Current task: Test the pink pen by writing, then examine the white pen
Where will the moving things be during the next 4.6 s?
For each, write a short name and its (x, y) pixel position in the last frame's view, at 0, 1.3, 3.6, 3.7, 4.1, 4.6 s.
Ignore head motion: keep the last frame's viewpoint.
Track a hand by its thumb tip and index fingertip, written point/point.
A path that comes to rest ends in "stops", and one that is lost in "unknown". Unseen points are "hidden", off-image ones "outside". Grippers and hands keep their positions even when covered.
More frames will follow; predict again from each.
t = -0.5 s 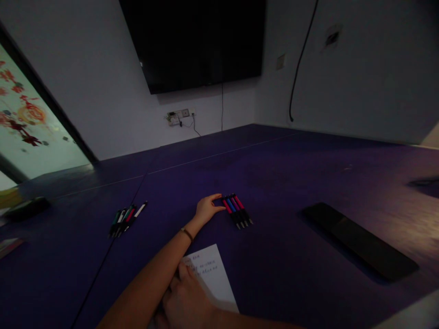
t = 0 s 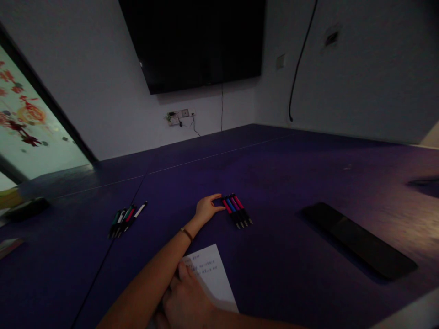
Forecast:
right hand: (154, 315)/(156, 296) (153, 316)/(156, 300) (168, 287)/(162, 257) unknown

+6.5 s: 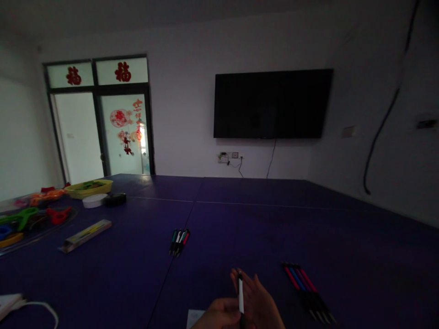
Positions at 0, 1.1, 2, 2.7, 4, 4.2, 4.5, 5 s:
left hand: (242, 314)/(251, 309) (239, 304)/(247, 307) (245, 318)/(252, 310) (246, 326)/(252, 309) stops

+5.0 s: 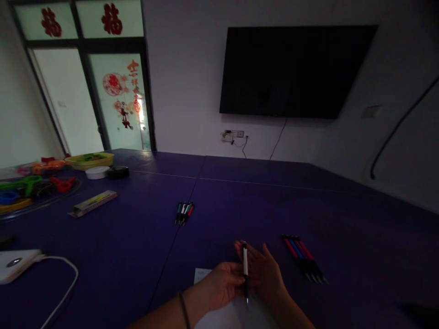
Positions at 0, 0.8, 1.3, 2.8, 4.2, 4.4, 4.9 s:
white pen (white barrel with black clicker): (246, 265) (245, 265) (245, 265) (245, 265) (238, 256) (221, 246) (224, 244)
left hand: (248, 283)/(253, 272) (249, 284)/(254, 272) (248, 283)/(252, 272) (248, 284)/(253, 270) (244, 272)/(241, 258) (233, 253)/(226, 247) (222, 241)/(221, 237)
right hand: (256, 245)/(244, 243) (256, 245)/(244, 242) (256, 245)/(243, 242) (256, 245)/(244, 242) (254, 243)/(241, 242) (248, 246)/(238, 245) (240, 252)/(239, 252)

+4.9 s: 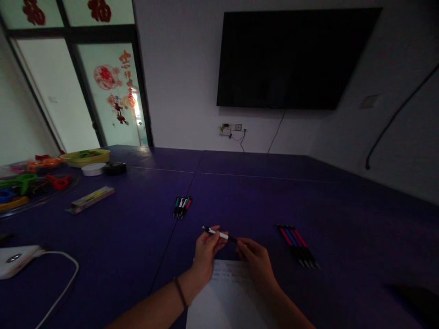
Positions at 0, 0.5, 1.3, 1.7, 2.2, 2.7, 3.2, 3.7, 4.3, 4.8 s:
white pen (white barrel with black clicker): (222, 235) (225, 236) (228, 238) (227, 238) (229, 239) (233, 243) stops
left hand: (219, 232)/(219, 229) (219, 230)/(222, 232) (223, 234)/(223, 241) (220, 231)/(223, 246) (223, 233)/(225, 247) (229, 242)/(227, 255) (223, 232)/(219, 253) (226, 238)/(226, 252) (219, 229)/(221, 254) (230, 245)/(228, 240)
right hand: (237, 241)/(236, 242) (242, 234)/(244, 252) (246, 235)/(254, 257) (246, 235)/(252, 259) (247, 235)/(254, 260) (248, 234)/(255, 256) (245, 236)/(253, 258) (248, 233)/(254, 259) (248, 237)/(253, 262) (247, 232)/(255, 256)

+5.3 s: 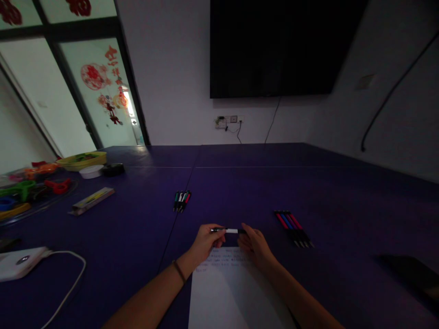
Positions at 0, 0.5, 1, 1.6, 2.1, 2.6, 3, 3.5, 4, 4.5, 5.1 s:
white pen (white barrel with black clicker): (230, 231) (228, 233) (228, 229) (221, 223) stops
left hand: (227, 230)/(227, 232) (223, 226)/(218, 242) (223, 225)/(220, 236) (215, 219)/(213, 224) (215, 219)/(213, 222) stops
right hand: (242, 223)/(250, 241) (240, 225)/(249, 244) (248, 220)/(250, 243) (236, 228)/(238, 234) (238, 227)/(240, 228) (239, 225)/(237, 234) (242, 223)/(238, 227) (237, 229)/(239, 224) (239, 226)/(236, 230) (239, 226)/(238, 221) (239, 227)/(239, 225)

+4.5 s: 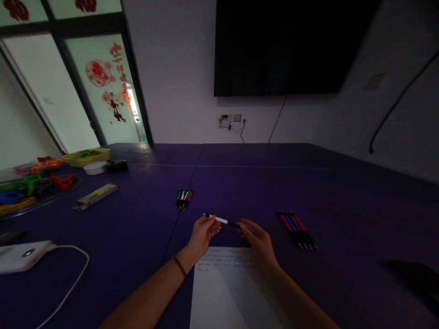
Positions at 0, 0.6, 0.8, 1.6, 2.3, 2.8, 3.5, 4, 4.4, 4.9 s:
white pen (white barrel with black clicker): (222, 220) (221, 220) (220, 220) (219, 218) (215, 216) (213, 215) (212, 215) (212, 215) (213, 217) (225, 226)
black pen grip section with ink refill: hidden hidden hidden hidden (237, 223) (239, 223) (245, 223) (248, 224) (252, 222) (259, 220)
left hand: (216, 217)/(214, 220) (215, 217)/(213, 220) (215, 216)/(213, 220) (214, 216)/(212, 220) (214, 217)/(211, 219) (212, 216)/(210, 219) (211, 215)/(209, 218) (210, 215)/(209, 218) (212, 217)/(210, 220) (225, 224)/(226, 223)
right hand: (242, 227)/(241, 221) (242, 227)/(242, 225) (242, 228)/(243, 223) (244, 226)/(242, 225) (248, 225)/(247, 225) (250, 225)/(249, 225) (255, 224)/(255, 226) (257, 225)/(257, 226) (261, 224)/(261, 226) (267, 223)/(269, 227)

